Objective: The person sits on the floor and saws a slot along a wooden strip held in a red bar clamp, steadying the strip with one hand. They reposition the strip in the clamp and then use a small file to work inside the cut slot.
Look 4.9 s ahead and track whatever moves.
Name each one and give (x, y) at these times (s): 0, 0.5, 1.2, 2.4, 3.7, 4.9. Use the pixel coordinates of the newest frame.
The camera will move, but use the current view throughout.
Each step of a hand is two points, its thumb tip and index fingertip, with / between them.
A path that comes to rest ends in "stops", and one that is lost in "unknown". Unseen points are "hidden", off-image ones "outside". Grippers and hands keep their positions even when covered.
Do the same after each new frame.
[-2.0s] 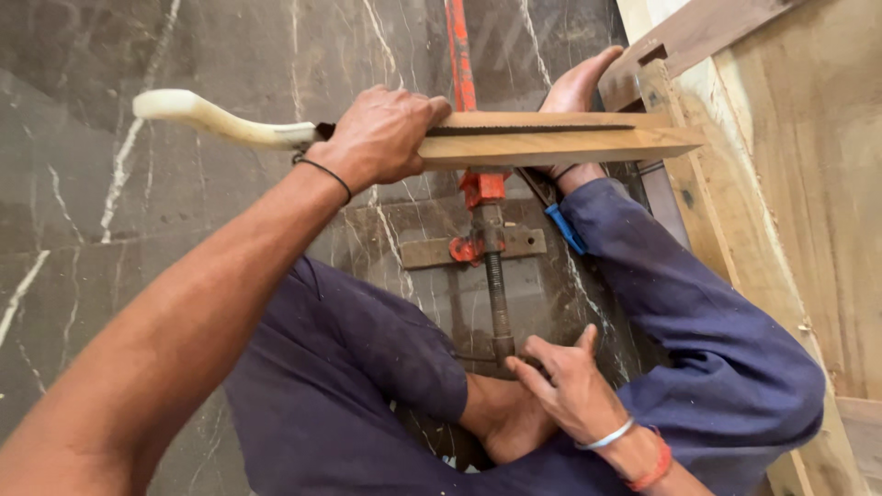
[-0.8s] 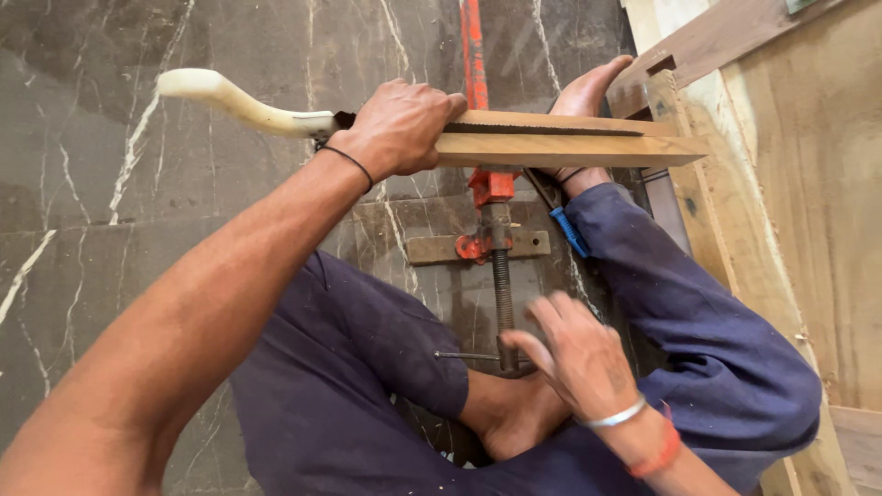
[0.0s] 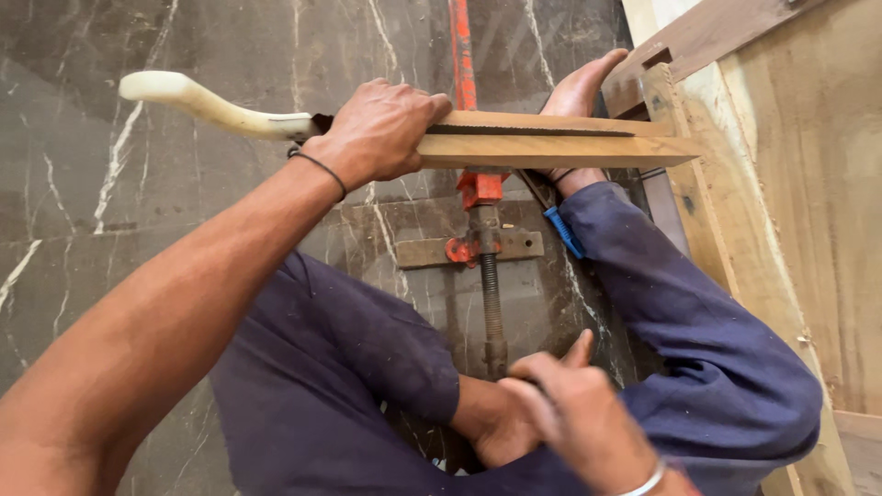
white-handled saw sandwiched between two wooden strips: (463, 141) (463, 144) (466, 144) (457, 134) (463, 160) (462, 150)
left hand: (417, 149)/(424, 122) (413, 148)/(427, 125) (418, 149)/(432, 126) (410, 153)/(429, 122) (413, 175)/(432, 143) (413, 161)/(431, 135)
right hand: (512, 384)/(517, 377) (408, 362)/(411, 356) (524, 172)/(526, 119) (529, 183)/(519, 123) (524, 189)/(517, 130) (514, 347)/(515, 332)

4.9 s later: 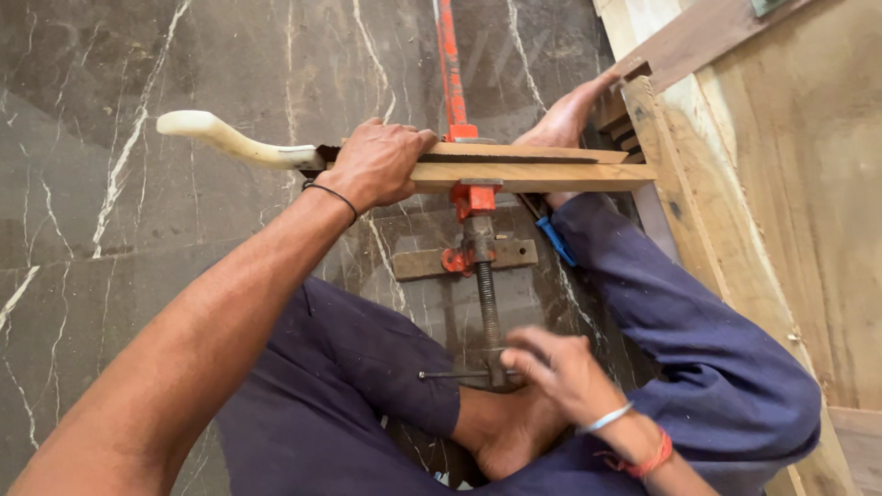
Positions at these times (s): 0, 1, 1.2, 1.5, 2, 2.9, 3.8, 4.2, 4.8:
left hand: (405, 176)/(422, 150) (406, 178)/(423, 151) (406, 176)/(423, 151) (405, 178)/(424, 151) (411, 193)/(428, 133) (408, 188)/(421, 154) (407, 201)/(447, 136) stops
right hand: (511, 355)/(511, 341) (535, 191)/(536, 145) (533, 201)/(531, 141) (513, 201)/(524, 132) (512, 198)/(504, 138) (508, 199)/(506, 136) (510, 196)/(509, 132) (512, 189)/(505, 131) (512, 184)/(484, 152)

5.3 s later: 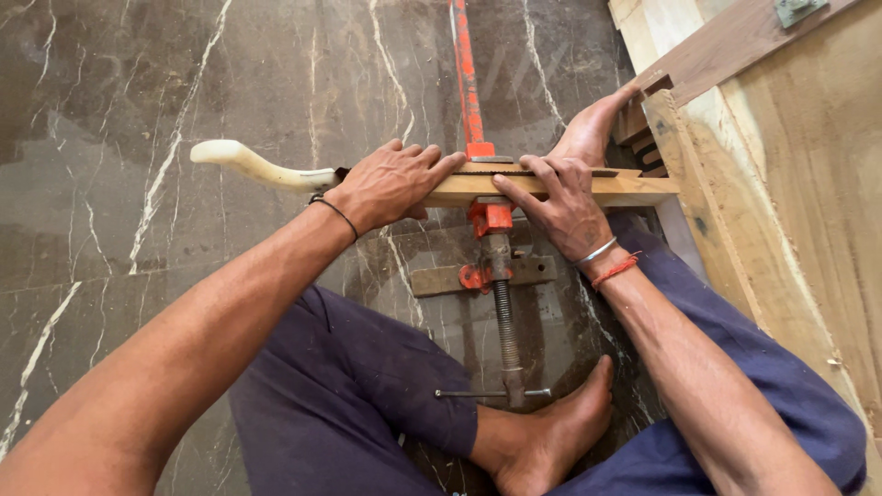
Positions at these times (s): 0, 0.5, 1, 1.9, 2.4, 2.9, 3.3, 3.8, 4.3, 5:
left hand: (424, 221)/(461, 154) (439, 208)/(440, 165) (437, 208)/(439, 168) (433, 215)/(435, 170) (433, 215)/(438, 170) (429, 216)/(425, 176) (428, 214)/(429, 174) (427, 214)/(428, 174) (429, 214)/(430, 172) (432, 211)/(433, 168)
right hand: (526, 203)/(498, 175) (525, 204)/(496, 173) (523, 206)/(503, 171) (539, 212)/(536, 164) (545, 216)/(536, 174) (551, 220)/(542, 189) (553, 225)/(538, 197) (552, 227)/(537, 196) (547, 223)/(546, 184) (549, 212)/(544, 174)

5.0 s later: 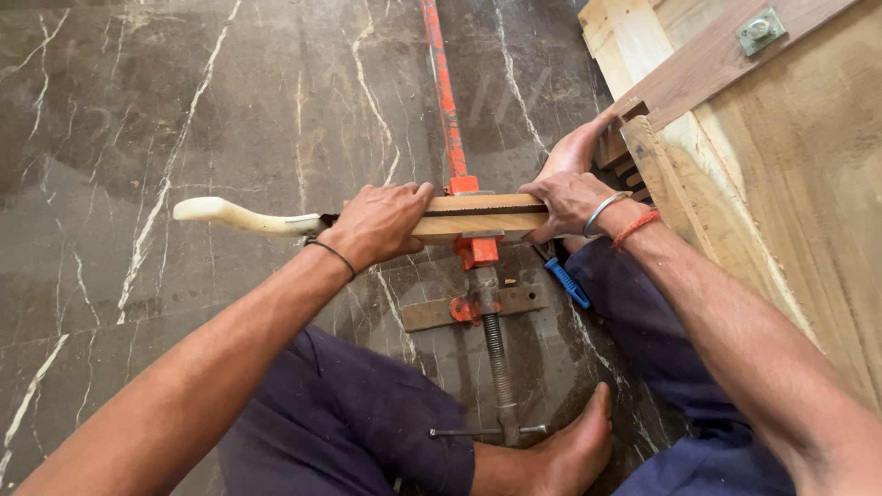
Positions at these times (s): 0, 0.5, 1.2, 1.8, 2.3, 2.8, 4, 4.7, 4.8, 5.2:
left hand: (418, 245)/(417, 203) (450, 245)/(441, 203) (449, 236)/(442, 201) (448, 236)/(439, 202) (453, 240)/(475, 186) (451, 242)/(478, 197) (454, 245)/(473, 198) (453, 246)/(476, 197) (453, 246)/(476, 197) (452, 245)/(475, 187)
right hand: (535, 240)/(529, 202) (537, 239)/(527, 202) (532, 244)/(525, 176) (529, 215)/(503, 224) (525, 203)/(503, 213) (522, 214)/(502, 217) (522, 212)/(516, 211) (533, 210)/(517, 211) stops

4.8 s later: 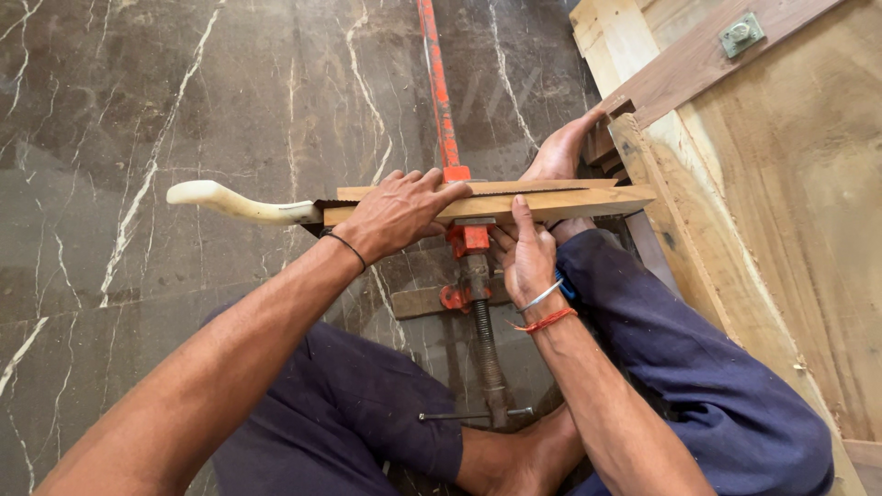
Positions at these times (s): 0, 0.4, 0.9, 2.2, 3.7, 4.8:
left hand: (443, 236)/(467, 188) (442, 235)/(466, 178) (445, 230)/(448, 185) stops
right hand: (526, 203)/(505, 205) (523, 202)/(504, 207) (527, 202)/(508, 202) (511, 393)/(510, 388) (494, 438)/(511, 426) (526, 399)/(511, 391)

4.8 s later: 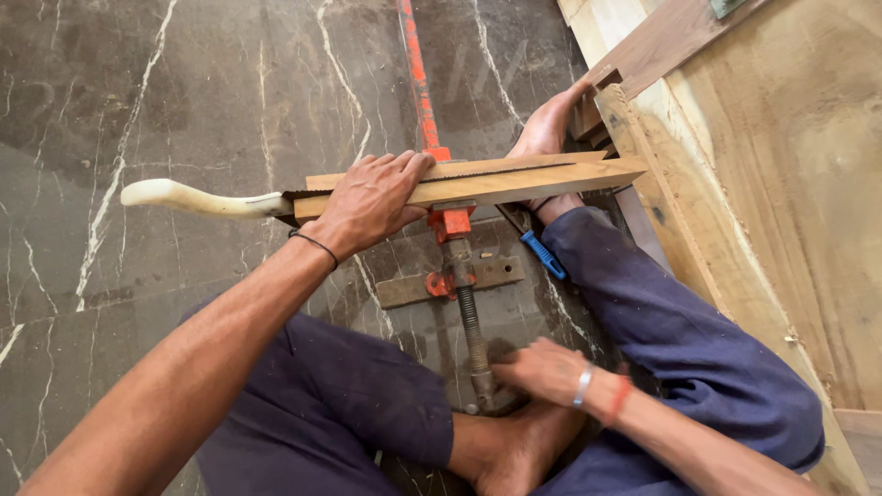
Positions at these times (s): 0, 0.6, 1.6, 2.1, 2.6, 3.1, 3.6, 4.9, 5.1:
left hand: (425, 214)/(423, 167) (425, 215)/(427, 160) (428, 218)/(422, 167) (432, 217)/(415, 171) stops
right hand: (518, 380)/(503, 373) (498, 396)/(496, 367) (514, 409)/(514, 398) (506, 400)/(515, 391) (554, 372)/(553, 365) (489, 422)/(498, 401) (514, 434)/(532, 404) (577, 201)/(592, 126) (579, 199)/(585, 136)

